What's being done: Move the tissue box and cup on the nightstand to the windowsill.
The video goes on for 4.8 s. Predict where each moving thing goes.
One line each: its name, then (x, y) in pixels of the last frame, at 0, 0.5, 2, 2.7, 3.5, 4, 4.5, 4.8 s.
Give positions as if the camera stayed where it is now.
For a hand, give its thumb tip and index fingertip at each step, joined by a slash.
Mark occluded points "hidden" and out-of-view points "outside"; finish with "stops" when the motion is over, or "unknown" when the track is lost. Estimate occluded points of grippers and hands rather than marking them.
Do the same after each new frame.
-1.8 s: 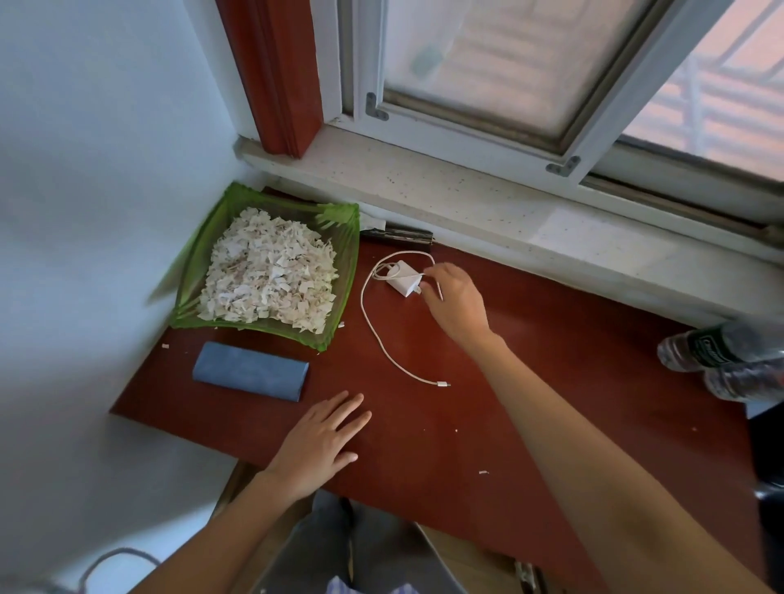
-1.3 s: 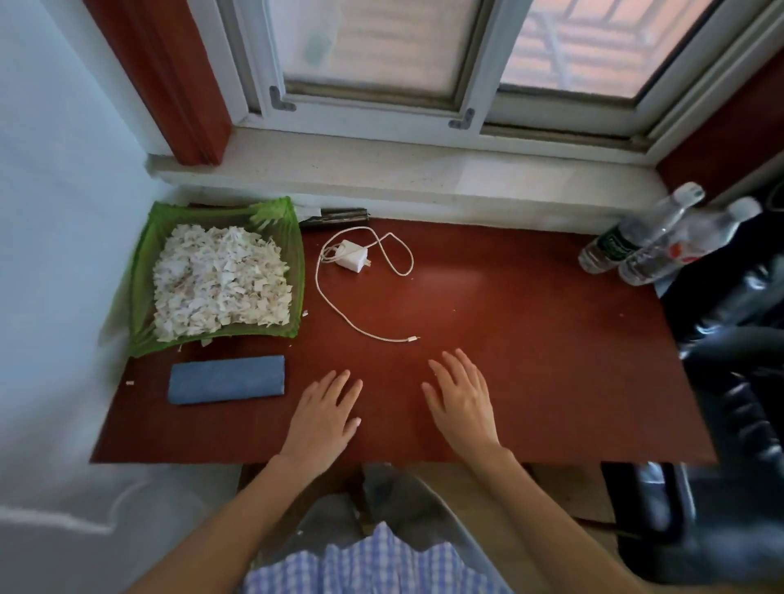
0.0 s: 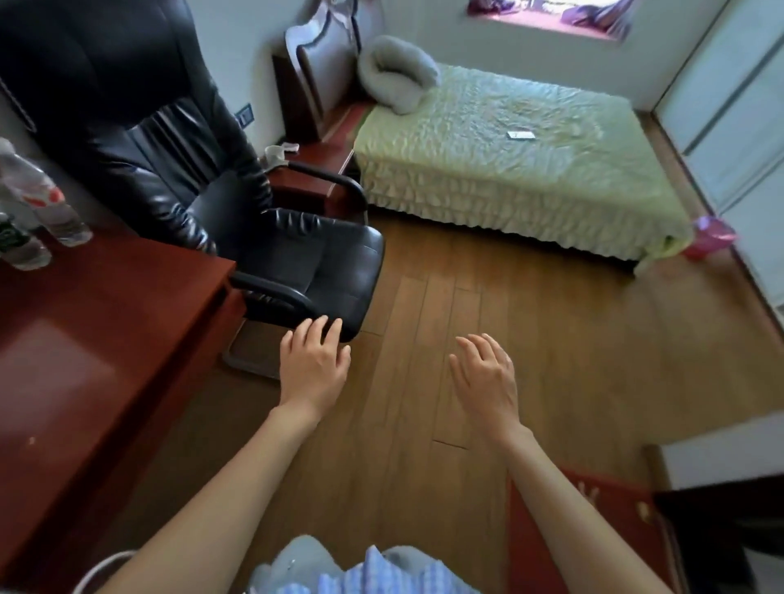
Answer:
white ceramic cup: (274, 157) (274, 157) (274, 157) (274, 157) (274, 157) (274, 157) (279, 150) (304, 132)
left hand: (344, 350)/(335, 326) (452, 267)/(443, 248) (391, 123)/(380, 117) (333, 107)/(320, 106) (299, 150)/(287, 152) (299, 176)/(288, 180) (297, 168)/(286, 172) (300, 155)/(289, 157)
right hand: (455, 358)/(462, 344) (526, 293)/(533, 283) (424, 104)/(422, 101) (352, 86)/(348, 85) (302, 128)/(298, 132) (282, 163)/(282, 162) (285, 145)/(287, 147) (304, 126)/(308, 126)

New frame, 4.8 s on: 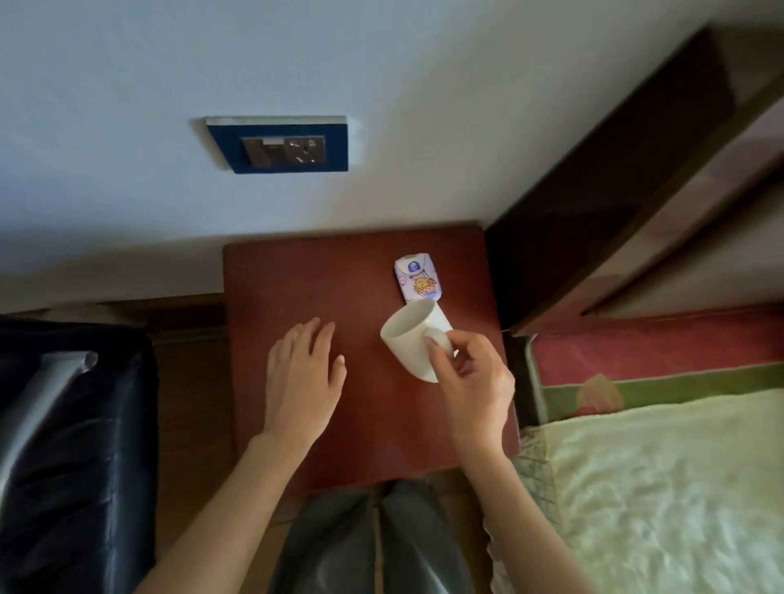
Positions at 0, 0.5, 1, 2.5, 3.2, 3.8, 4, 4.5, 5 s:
white ceramic cup: (416, 339) (522, 354) (529, 364) hidden hidden hidden hidden hidden hidden
small purple tissue pack: (418, 278) (425, 279) (421, 315) hidden hidden hidden hidden hidden hidden
left hand: (339, 357)/(327, 324) (428, 296)/(417, 254) (413, 318)/(428, 296) unknown
right hand: (431, 338)/(440, 350) (543, 359)/(548, 368) (553, 372)/(557, 383) unknown

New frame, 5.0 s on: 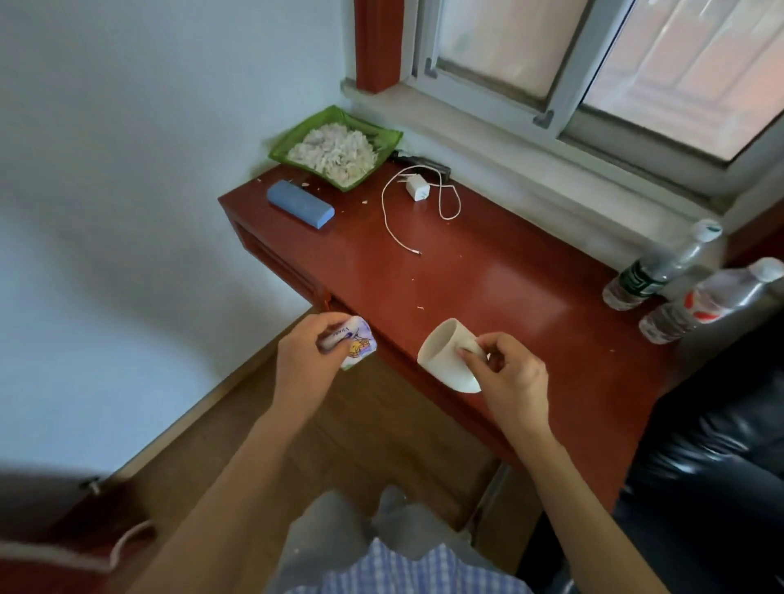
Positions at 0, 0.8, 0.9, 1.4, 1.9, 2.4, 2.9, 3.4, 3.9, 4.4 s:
white ceramic cup: (452, 355) (421, 227) (420, 231) (423, 237) (446, 247) (468, 233) (481, 195) (478, 201) (479, 198) (483, 192)
small purple tissue pack: (352, 342) (351, 222) (356, 228) (364, 242) stops
left hand: (346, 342)/(350, 318) (349, 217)/(358, 208) (352, 222)/(362, 214) (364, 233)/(378, 228) (369, 237)/(382, 227) (390, 299)/(403, 277) (401, 288)/(408, 276) (398, 300)/(408, 277) stops
right hand: (465, 350)/(471, 352) (431, 228)/(436, 229) (430, 232)/(435, 233) (435, 239)/(438, 238) (456, 249)/(458, 249) (483, 226)/(486, 233) (490, 198)/(491, 210) (468, 219)/(469, 226) (460, 216)/(464, 223) (459, 209)/(469, 216)

